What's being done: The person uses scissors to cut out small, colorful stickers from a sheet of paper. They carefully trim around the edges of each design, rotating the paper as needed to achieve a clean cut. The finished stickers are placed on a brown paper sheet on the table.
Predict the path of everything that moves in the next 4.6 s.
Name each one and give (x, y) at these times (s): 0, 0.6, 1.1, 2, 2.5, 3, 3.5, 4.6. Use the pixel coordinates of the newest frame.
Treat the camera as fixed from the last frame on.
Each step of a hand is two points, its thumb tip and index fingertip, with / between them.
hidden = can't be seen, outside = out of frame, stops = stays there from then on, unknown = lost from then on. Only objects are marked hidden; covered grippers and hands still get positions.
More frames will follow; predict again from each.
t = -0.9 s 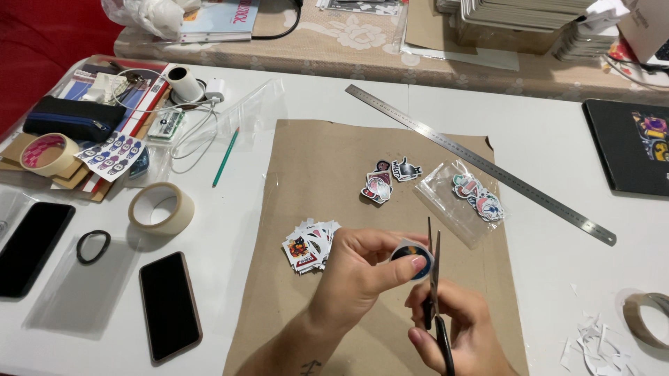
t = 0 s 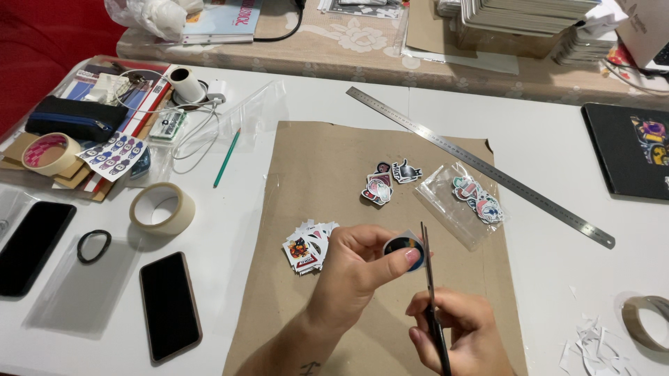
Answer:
black-handled scissors: (432, 297) (438, 295) (436, 294) (435, 294) (444, 303) (430, 357) (426, 365) (429, 366)
round dark blue sticker: (405, 254) (422, 259) (422, 259) (420, 256) (428, 266) (414, 320) (408, 324) (410, 332)
left hand: (417, 254)/(416, 252) (433, 254)/(417, 286) (433, 253)/(416, 291) (431, 250)/(419, 284) (438, 265)/(431, 279) (422, 322)/(424, 326) (417, 325)/(419, 327) (420, 334)/(419, 335)
right hand: (410, 327)/(412, 320) (409, 320)/(415, 305) (406, 317)/(416, 305) (405, 317)/(414, 304) (413, 336)/(420, 318) outside/(412, 369) outside outside

